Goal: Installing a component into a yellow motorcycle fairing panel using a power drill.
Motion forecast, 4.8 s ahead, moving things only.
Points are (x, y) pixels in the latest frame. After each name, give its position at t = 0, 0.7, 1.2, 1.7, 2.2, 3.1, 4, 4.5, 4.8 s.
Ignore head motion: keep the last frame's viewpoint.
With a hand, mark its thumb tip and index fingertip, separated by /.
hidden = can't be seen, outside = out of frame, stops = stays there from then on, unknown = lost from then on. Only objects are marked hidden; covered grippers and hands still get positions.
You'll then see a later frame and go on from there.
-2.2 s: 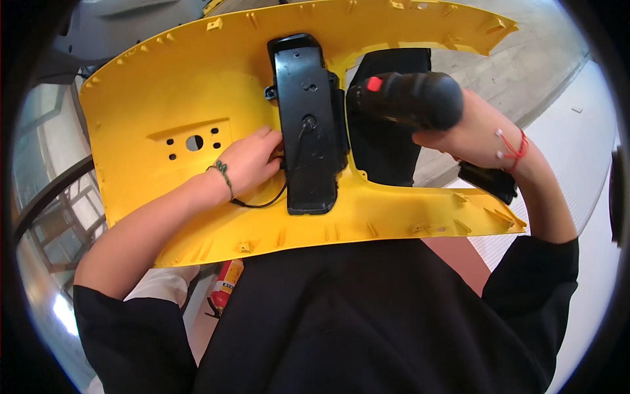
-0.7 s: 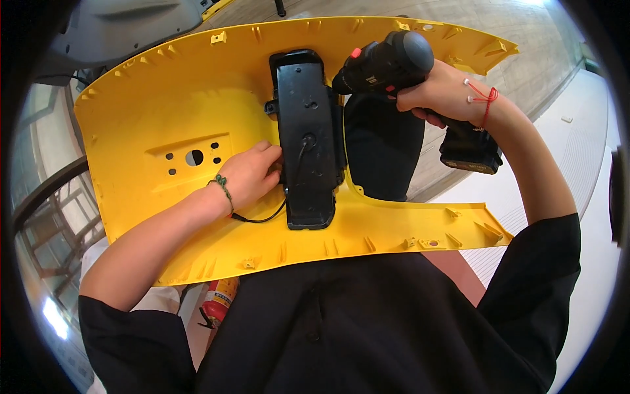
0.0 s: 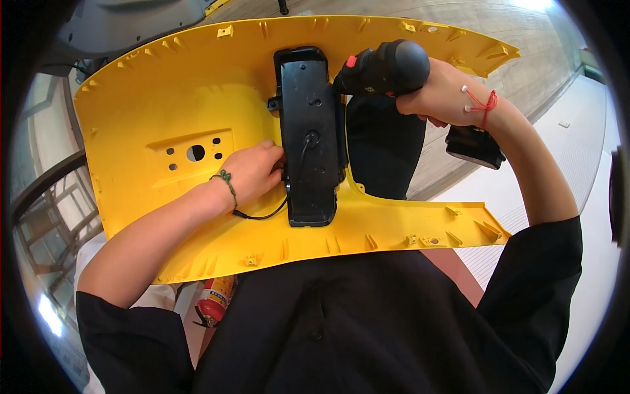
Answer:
black cordless drill: (404, 79) (413, 65) (415, 71) (405, 75) (395, 77) (397, 88) (414, 101) (410, 115) (401, 120)
right hand: (398, 106)/(404, 100) (410, 94)/(415, 92) (412, 99)/(414, 96) (406, 106)/(409, 99) (413, 100)/(402, 74) (371, 95)/(382, 101) (391, 117)/(395, 125) (406, 137)/(408, 129) (414, 144)/(415, 119)

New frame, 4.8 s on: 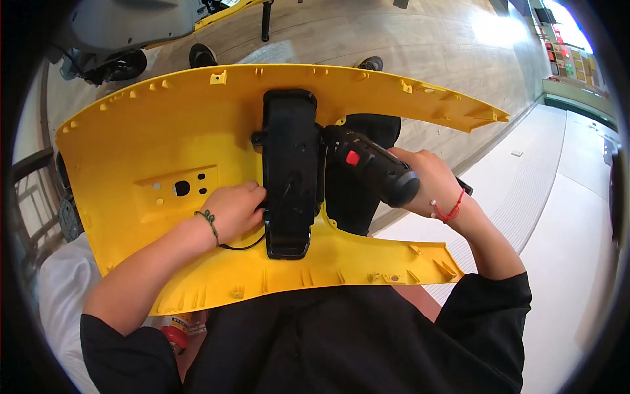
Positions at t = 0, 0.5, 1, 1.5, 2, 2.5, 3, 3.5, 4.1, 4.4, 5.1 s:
black cordless drill: (379, 171) (384, 188) (376, 198) (396, 192) (371, 191) (362, 184) (395, 175) (378, 170) (379, 165) (376, 171) (393, 178)
yellow motorcycle fairing panel: (241, 171) (244, 177) (245, 175) (245, 175) (243, 175) (246, 178) (247, 183) stops
left hand: (260, 212)/(256, 201) (261, 215)/(260, 202) (262, 213)/(259, 201) (260, 211)/(259, 200) (260, 211)/(258, 201) (267, 220)/(264, 205) stops
right hand: (389, 195)/(391, 171) (392, 206)/(393, 171) (368, 222)/(372, 195) (372, 226)/(373, 202) (336, 222)/(340, 193) (320, 207)/(327, 183) (363, 198)/(365, 191) (338, 196)/(347, 189) (344, 190)/(347, 185) (342, 193)/(344, 188) (356, 208)/(359, 197)

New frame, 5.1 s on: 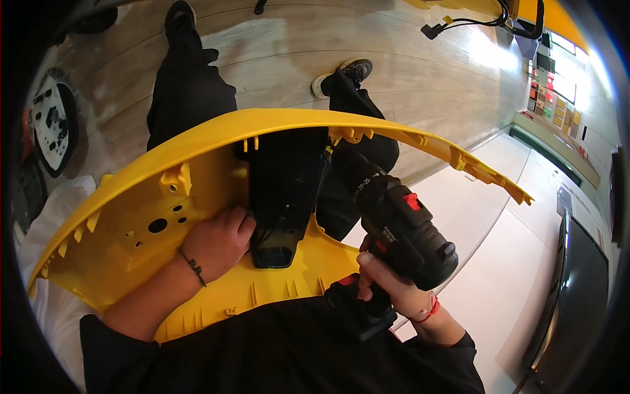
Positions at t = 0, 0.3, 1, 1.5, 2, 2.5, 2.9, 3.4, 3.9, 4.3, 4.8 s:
black cordless drill: (397, 234) (401, 238) (370, 287) (382, 286) (354, 277) (334, 272) (329, 278) (330, 278) (327, 279) stops
yellow motorcycle fairing panel: (226, 199) (227, 199) (223, 211) (220, 192) stops
black light housing with cable: (285, 193) (286, 192) (286, 193) (278, 182) (274, 184) (277, 183) stops
left hand: (242, 238)/(245, 224) (244, 240)/(244, 224) (229, 190)/(246, 195) (232, 213)/(240, 207) (238, 221)/(235, 221) (242, 221)/(240, 219) (244, 222)/(242, 219) (247, 225)/(236, 225) (245, 225)/(237, 227) (243, 221)/(241, 218) (244, 222)/(242, 222)
right hand: (360, 259)/(358, 244) (366, 263)/(362, 242) (349, 326)/(337, 300) (360, 315)/(355, 295) (335, 296)/(334, 288) (321, 298)/(323, 278) (318, 299)/(323, 277) (319, 299)/(324, 276) (317, 299)/(323, 279) (317, 298)/(323, 280) (325, 300)/(333, 276)

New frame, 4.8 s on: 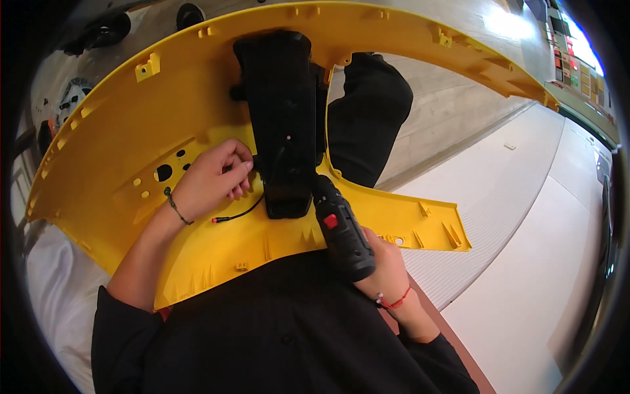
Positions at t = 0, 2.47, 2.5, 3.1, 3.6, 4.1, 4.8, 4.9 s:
black cordless drill: (343, 234) (378, 201) (379, 201) (374, 212) (373, 219) (384, 234) (380, 286) (381, 285)
left hand: (248, 164)/(248, 167) (248, 171)/(247, 173) (248, 171)/(247, 173) (249, 170)/(248, 172) (248, 169)/(247, 170) (248, 170)/(245, 171) (276, 220)/(273, 225) (275, 229)/(273, 233)
right hand: (344, 259)/(353, 231) (385, 186)/(387, 178) (385, 186)/(388, 178) (385, 211)/(388, 194) (384, 221)/(390, 208) (393, 233)/(395, 220) (396, 274)/(387, 257) (397, 274)/(388, 256)

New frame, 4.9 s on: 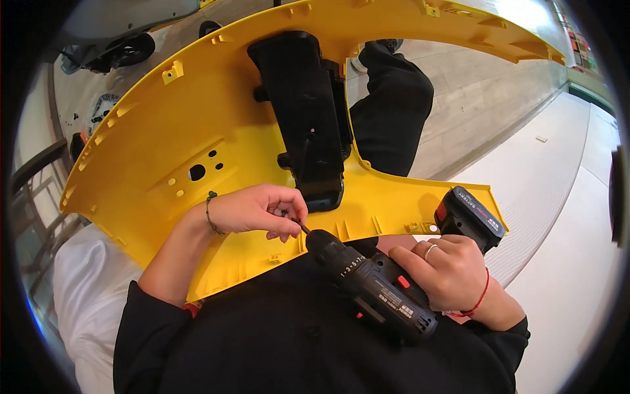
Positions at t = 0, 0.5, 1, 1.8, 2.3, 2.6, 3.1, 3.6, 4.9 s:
black cordless drill: (398, 282) (398, 289) (505, 274) (410, 237) (375, 211) (369, 193) (368, 193) hidden hidden
yellow motorcycle fairing panel: (258, 139) (258, 139) (256, 139) (236, 140) (221, 141) (219, 131) (211, 130) (210, 136) (244, 139)
black light housing with cable: (306, 119) (306, 119) (303, 123) (284, 127) (268, 125) (265, 119) (257, 121) (258, 121) (297, 122)
left hand: (300, 227)/(299, 230) (277, 184)/(277, 187) (280, 166)/(270, 159) (264, 173)/(254, 167) (248, 167)/(241, 157) (245, 163)/(238, 153) (236, 165)/(230, 153) (235, 170)/(233, 157) (276, 171)/(265, 158)
right hand: (414, 271)/(405, 254) (416, 281)/(402, 260) (477, 279)/(487, 262) (439, 208)/(433, 209) (382, 184)/(377, 185) (375, 190)/(370, 192) (374, 188)/(369, 188) (376, 187)/(377, 188) (476, 228)/(477, 220)

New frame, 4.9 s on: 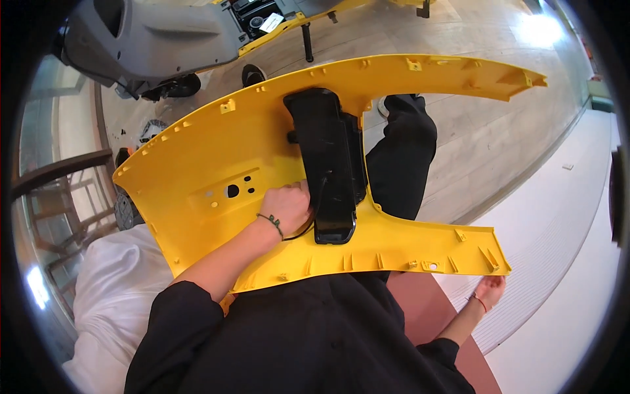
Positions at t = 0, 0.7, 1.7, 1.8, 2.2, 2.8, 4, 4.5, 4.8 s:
left hand: (306, 205)/(297, 193) (303, 204)/(301, 193) (300, 201)/(300, 191) (300, 202)/(299, 192) (304, 204)/(301, 192) (301, 206)/(298, 195) (290, 143)/(290, 137) (293, 141)/(286, 134) (281, 149)/(279, 150)
right hand: (502, 277)/(503, 269) (343, 219)/(345, 204) (347, 225)/(349, 213) (346, 225)/(348, 213) (345, 226)/(345, 214) (344, 223)/(344, 212) (346, 223)/(346, 212) (351, 218)/(352, 204) (354, 213)/(366, 185)

